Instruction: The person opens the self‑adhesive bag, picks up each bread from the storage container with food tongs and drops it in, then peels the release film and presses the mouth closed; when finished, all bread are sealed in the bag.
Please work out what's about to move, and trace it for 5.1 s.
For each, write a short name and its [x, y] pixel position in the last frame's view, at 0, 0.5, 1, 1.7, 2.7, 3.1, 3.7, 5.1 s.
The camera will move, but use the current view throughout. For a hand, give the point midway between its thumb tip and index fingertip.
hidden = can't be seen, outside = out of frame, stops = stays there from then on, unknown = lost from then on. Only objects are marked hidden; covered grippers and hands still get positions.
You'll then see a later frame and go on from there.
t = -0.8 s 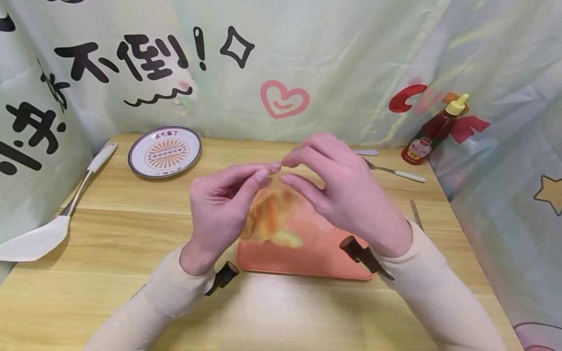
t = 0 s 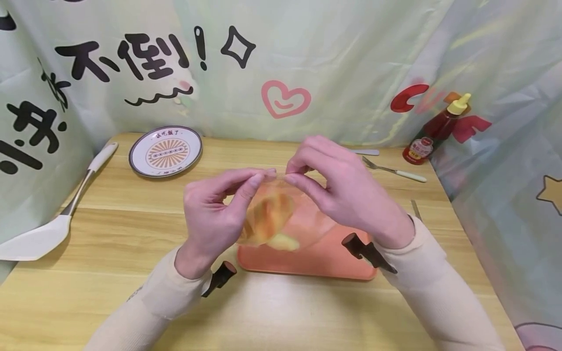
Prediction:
clear plastic bag with bread: [286, 213] [286, 208] [290, 207] [292, 205] [287, 206] [284, 204] [212, 219] [192, 233]
left hand: [270, 176] [255, 169] [251, 165] [246, 164] [233, 163] [217, 164] [168, 157] [170, 181]
right hand: [294, 180] [321, 179] [339, 179] [349, 184] [352, 179] [341, 179] [272, 182] [243, 183]

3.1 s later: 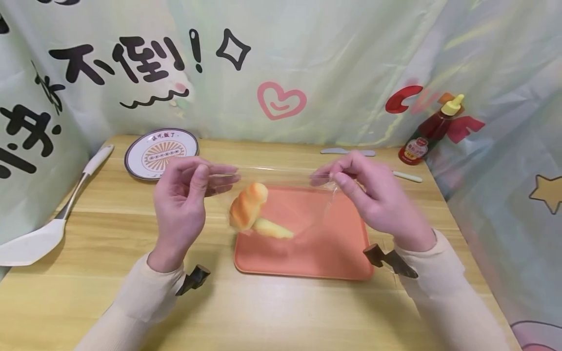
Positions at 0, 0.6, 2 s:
clear plastic bag with bread: [279, 206] [207, 221] [188, 236]
left hand: [212, 166] [163, 160] [166, 183]
right hand: [336, 180] [267, 184] [239, 184]

